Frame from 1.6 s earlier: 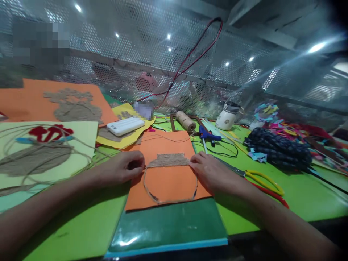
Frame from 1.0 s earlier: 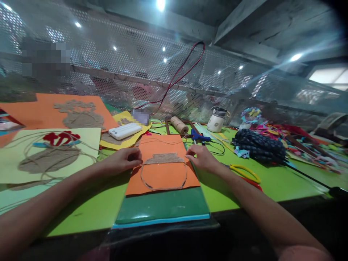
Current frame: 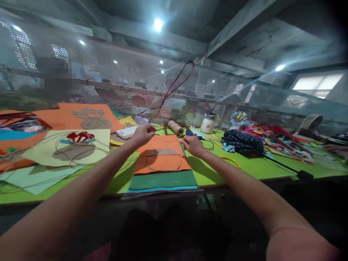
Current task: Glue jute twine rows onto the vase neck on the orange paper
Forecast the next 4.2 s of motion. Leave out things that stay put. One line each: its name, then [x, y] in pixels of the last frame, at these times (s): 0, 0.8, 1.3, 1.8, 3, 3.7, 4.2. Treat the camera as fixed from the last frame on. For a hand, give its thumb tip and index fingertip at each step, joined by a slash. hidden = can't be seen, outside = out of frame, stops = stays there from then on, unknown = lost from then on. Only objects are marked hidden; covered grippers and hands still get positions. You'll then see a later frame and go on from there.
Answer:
jute twine strand: [155, 131] [126, 131] [126, 131] [124, 132] [125, 135] [137, 149] [145, 157]
red and yellow scissors: [227, 161] [227, 161] [227, 161] [227, 161] [227, 161] [217, 160] [223, 162]
left hand: [157, 131]/[154, 129] [129, 127]/[124, 125] [129, 130]/[123, 127] [127, 131]/[122, 128] [128, 134]/[124, 131] [138, 148]/[136, 148] [145, 156]/[143, 156]
right hand: [180, 141]/[184, 146] [195, 136]/[194, 139] [191, 139]/[193, 137] [191, 141]/[193, 138] [189, 143]/[191, 140] [224, 165]/[219, 160] [227, 166]/[220, 159]

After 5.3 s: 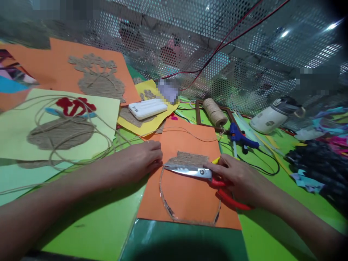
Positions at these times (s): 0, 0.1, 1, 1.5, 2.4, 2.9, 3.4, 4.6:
jute twine strand: [162, 164] [162, 164] [162, 163] [161, 164] [156, 147] [164, 152] [195, 171] [183, 160]
red and yellow scissors: [210, 176] [210, 176] [210, 175] [211, 176] [215, 172] [279, 201] [308, 220] [308, 220]
left hand: [163, 163]/[154, 171] [163, 163]/[154, 171] [162, 162]/[156, 170] [161, 161]/[156, 169] [155, 146]/[150, 151] [162, 153]/[158, 155] [190, 170]/[187, 172] [177, 162]/[173, 160]
right hand: [218, 177]/[205, 169] [217, 178]/[206, 169] [216, 176]/[209, 171] [214, 178]/[208, 171] [226, 177]/[211, 168] [274, 206]/[263, 183] [263, 193]/[254, 185] [227, 171]/[224, 174]

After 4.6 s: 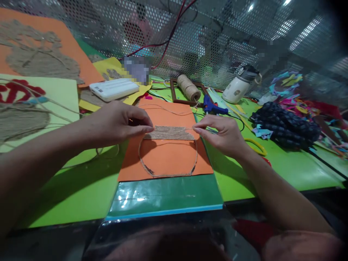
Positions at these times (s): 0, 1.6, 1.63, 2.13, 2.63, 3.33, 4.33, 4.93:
jute twine strand: [155, 128] [146, 128] [146, 127] [133, 108] [116, 82] [132, 103] [143, 118] [142, 118]
blue hot glue gun: [213, 108] [213, 108] [213, 108] [208, 103] [211, 102] [197, 114] [164, 132] [163, 132]
right hand: [195, 128]/[193, 133] [194, 134]/[195, 136] [195, 132]/[195, 133] [209, 108]/[212, 103] [213, 105]/[216, 100] [202, 124]/[194, 126] [168, 140]/[175, 144] [168, 139]/[178, 144]

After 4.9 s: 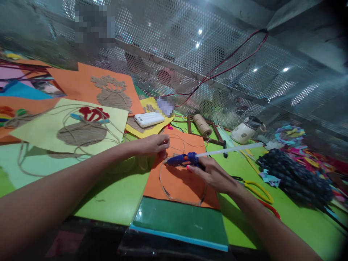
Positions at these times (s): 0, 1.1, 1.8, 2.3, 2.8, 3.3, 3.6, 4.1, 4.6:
blue hot glue gun: [184, 159] [183, 160] [192, 160] [197, 160] [201, 160] [207, 159] [205, 160] [210, 160] [213, 160]
right hand: [187, 166]/[194, 172] [186, 168]/[187, 171] [193, 168]/[194, 170] [198, 168]/[201, 171] [201, 168]/[200, 169] [205, 167]/[201, 167] [201, 168]/[197, 166] [207, 167]/[205, 169] [211, 168]/[213, 172]

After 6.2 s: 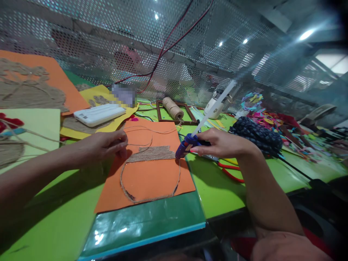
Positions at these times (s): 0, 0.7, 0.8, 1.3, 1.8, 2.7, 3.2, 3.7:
right hand: [190, 152]/[200, 154] [190, 152]/[195, 152] [189, 152]/[193, 152] [188, 152]/[195, 153] [189, 153]/[198, 153] [188, 152]/[193, 152] [189, 153]/[198, 154] [190, 152]/[199, 153]

